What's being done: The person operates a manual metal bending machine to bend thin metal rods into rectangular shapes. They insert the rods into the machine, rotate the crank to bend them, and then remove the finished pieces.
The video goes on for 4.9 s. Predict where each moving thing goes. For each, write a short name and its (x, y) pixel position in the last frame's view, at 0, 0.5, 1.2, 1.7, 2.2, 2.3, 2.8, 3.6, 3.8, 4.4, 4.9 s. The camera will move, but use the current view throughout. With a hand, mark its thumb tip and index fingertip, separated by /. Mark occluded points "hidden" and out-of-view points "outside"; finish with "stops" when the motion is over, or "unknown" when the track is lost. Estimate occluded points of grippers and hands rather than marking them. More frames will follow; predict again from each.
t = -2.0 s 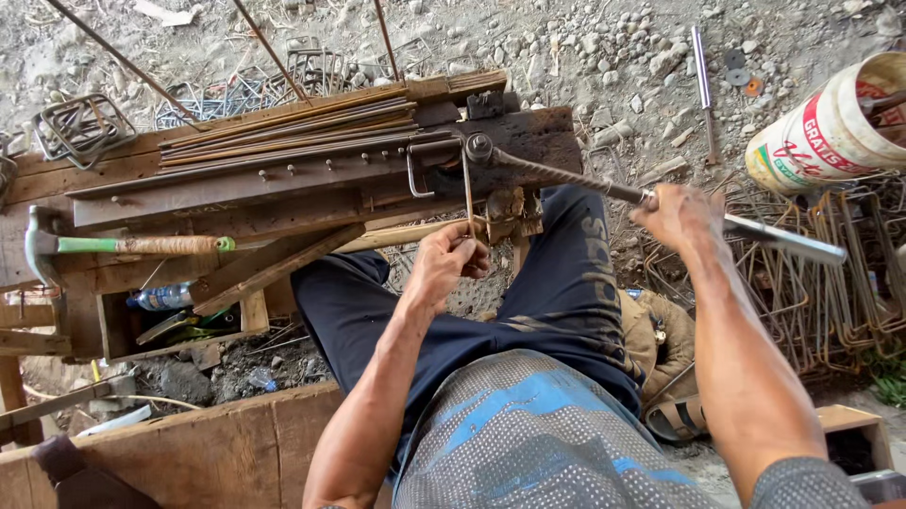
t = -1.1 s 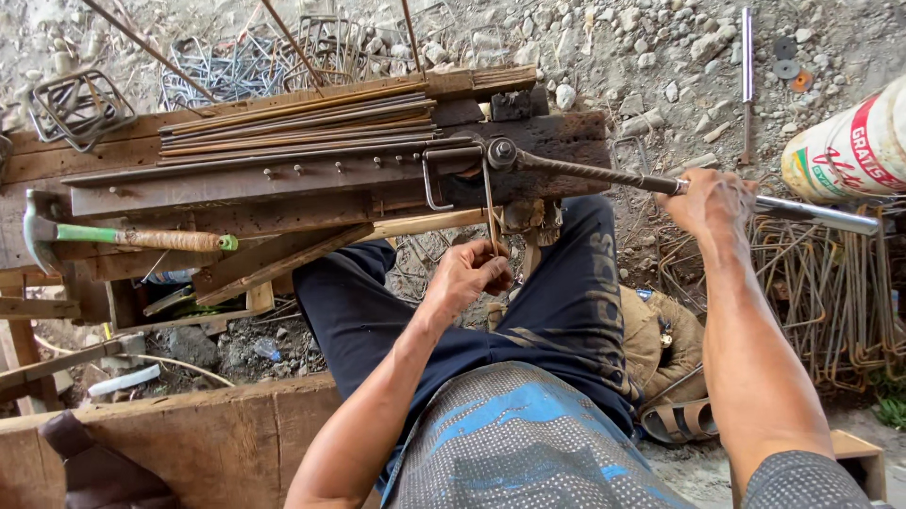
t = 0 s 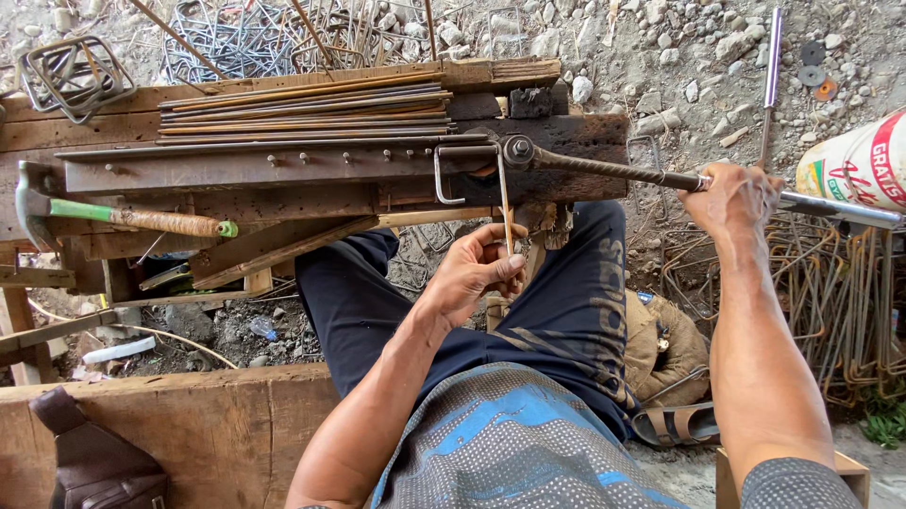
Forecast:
long metal bending lever: (706, 185) (706, 187) (702, 187) (698, 188) (691, 163) (691, 163) (691, 163) (627, 48) (632, 45) (649, 45) (652, 46)
thin metal rod with rectangular bends: (490, 184) (479, 165) (453, 192) (448, 194) (457, 194) (466, 185) (485, 190) (480, 166) (478, 166) (473, 167) (470, 173)
left hand: (523, 262)/(523, 236) (513, 233)/(524, 199) (487, 276)/(493, 255) (484, 278)/(489, 256) (507, 286)/(500, 267) (505, 290)/(500, 275) (472, 243)/(490, 225) (479, 210)/(496, 179) (481, 207)/(495, 181) (482, 211)/(494, 185) (480, 209)/(484, 215)
right hand: (675, 187)/(699, 195) (682, 188)/(694, 194) (679, 186)/(694, 175) (672, 197)/(689, 176) (478, 242)/(479, 245) (486, 237)/(485, 246) (529, 199)/(533, 219) (610, 89)/(600, 63) (625, 94)/(600, 45) (636, 67)/(661, 58) (642, 72)/(668, 62)

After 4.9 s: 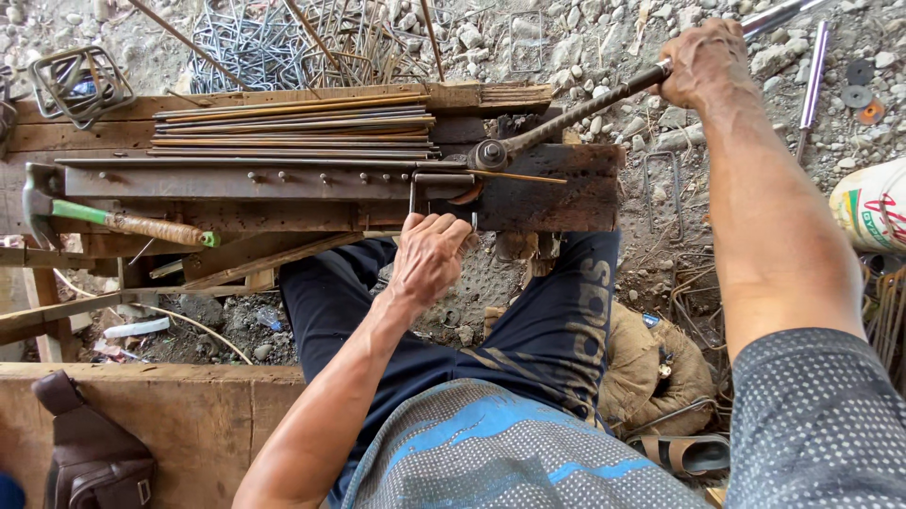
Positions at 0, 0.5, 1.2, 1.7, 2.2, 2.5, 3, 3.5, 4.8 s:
long metal bending lever: (662, 71) (705, 141) (696, 283) (682, 316) (686, 291) (690, 279) (696, 249) (697, 245) (701, 169)
left hand: (462, 234)/(466, 241) (449, 251)/(467, 245) (478, 234)/(467, 243) (476, 238)/(466, 239) (478, 243)/(469, 235) (475, 244)/(468, 235) (415, 252)/(394, 208) (438, 214)/(436, 206) (468, 239)/(467, 202)
right hand: (653, 94)/(682, 85) (709, 144)/(705, 146) (672, 270)/(689, 274) (660, 303)/(676, 309) (668, 281)/(684, 286) (674, 271)/(688, 276) (668, 248)/(698, 252) (672, 240)/(697, 245) (679, 170)/(707, 179)

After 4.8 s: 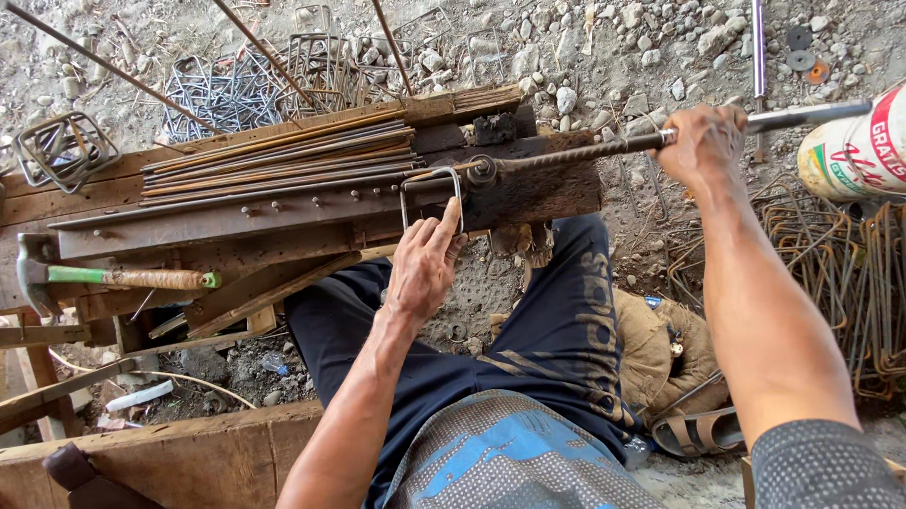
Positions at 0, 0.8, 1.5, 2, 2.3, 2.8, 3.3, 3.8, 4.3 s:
long metal bending lever: (668, 137) (598, 43) (623, 66) (676, 169) (674, 250) (677, 228) (658, 308) (671, 264) (683, 221)
thin metal rod with rectangular bends: (432, 201) (433, 200) (433, 202) (436, 208) (439, 208) (441, 206) (440, 207) (438, 204) (451, 187)
left hand: (461, 234)/(454, 198) (459, 232)/(463, 197) (446, 242)/(464, 199) (473, 229)/(467, 199) (475, 232)/(470, 199) (478, 223)/(474, 197) (475, 221)/(474, 206) (473, 226)/(470, 206) (471, 174)/(465, 176)
right hand: (648, 144)/(676, 147) (600, 59)/(605, 47) (634, 69)/(637, 77) (650, 180)/(681, 180) (649, 253)/(679, 267) (657, 233)/(686, 241) (643, 308)/(660, 322) (657, 268)/(678, 284) (675, 212)/(690, 232)

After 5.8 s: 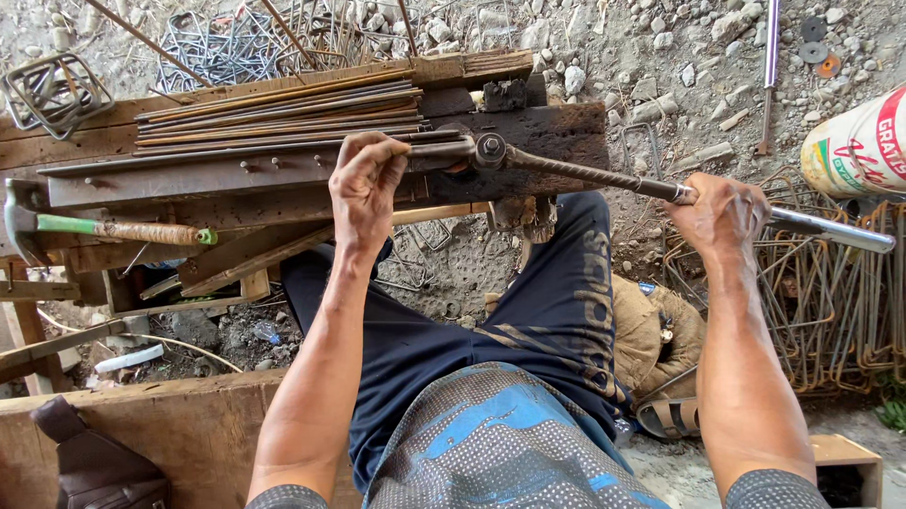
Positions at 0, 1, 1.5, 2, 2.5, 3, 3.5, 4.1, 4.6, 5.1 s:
long metal bending lever: (685, 195) (680, 225) (682, 212) (684, 204) (687, 211) (707, 215) (695, 208) (703, 220) (700, 208) (696, 196)
thin metal rod with rectangular bends: (433, 146) (442, 170) (442, 170) (418, 111) (43, 124) outside outside outside outside hidden
left hand: (406, 159)/(408, 150) (411, 205)/(420, 201) (419, 209)/(420, 204) (371, 123)/(374, 115) (20, 182)/(21, 185) outside (100, 233)/(97, 223) outside outside (244, 125)/(239, 114)
right hand: (667, 187)/(686, 206) (655, 229)/(680, 242) (668, 214)/(689, 232) (664, 205)/(686, 211) (660, 206)/(688, 233) (684, 217)/(707, 233) (670, 206)/(695, 229) (681, 217)/(710, 232) unknown

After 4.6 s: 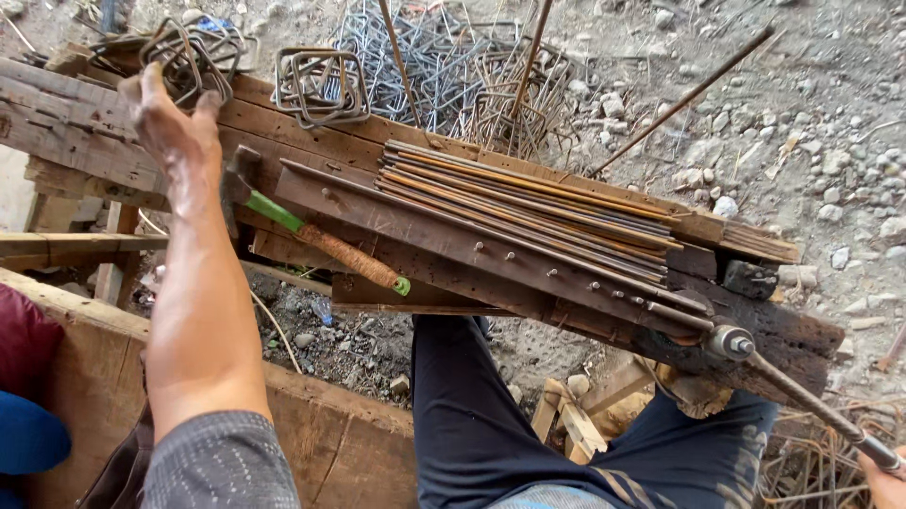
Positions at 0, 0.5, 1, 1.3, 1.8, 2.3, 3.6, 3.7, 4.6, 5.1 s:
long metal bending lever: (891, 468) (899, 459) (883, 449) (888, 450) (891, 446) (895, 450) outside outside outside outside
thin rusty metal rod: hidden hidden hidden hidden hidden (539, 188) (605, 288) (606, 293) (628, 292) (601, 276)
left hand: (213, 93)/(167, 68) (500, 204)/(500, 190) (521, 229)/(525, 210) (522, 205)/(526, 186) (517, 205)/(515, 188) (525, 200)/(532, 192) (606, 292)/(610, 284) (609, 296)/(610, 291) (598, 281)/(607, 279) (597, 280)/(608, 275)

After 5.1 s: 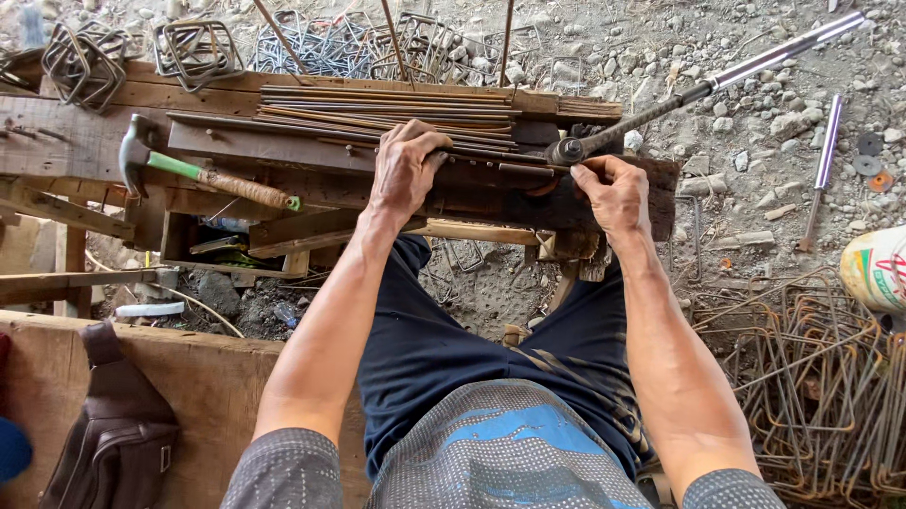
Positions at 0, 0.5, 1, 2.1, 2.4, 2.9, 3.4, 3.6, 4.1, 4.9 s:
long metal bending lever: (713, 85) (713, 85) (713, 85) (716, 77) (722, 84) (740, 120) (760, 251) (743, 298) (742, 297) (771, 196)
thin rusty metal rod: (453, 153) (450, 157) (456, 153) (448, 146) (451, 144) (442, 152) (435, 151) (439, 149) (443, 148) (510, 154)
left hand: (446, 153)/(450, 144) (447, 154)/(450, 145) (446, 150)/(451, 144) (453, 148)/(452, 137) (453, 149)/(452, 140) (447, 153)/(448, 141) (444, 154)/(447, 146) (444, 160)/(447, 148) (439, 151)/(441, 151) (480, 188)/(484, 190)
right hand: (574, 166)/(575, 168) (575, 175)/(580, 168) (571, 164)/(575, 168) (699, 102)/(698, 82) (715, 91)/(737, 101) (752, 113)/(741, 119) (755, 253)/(763, 273) (728, 303)/(747, 319) (715, 311)/(750, 291) (667, 238)/(676, 214)

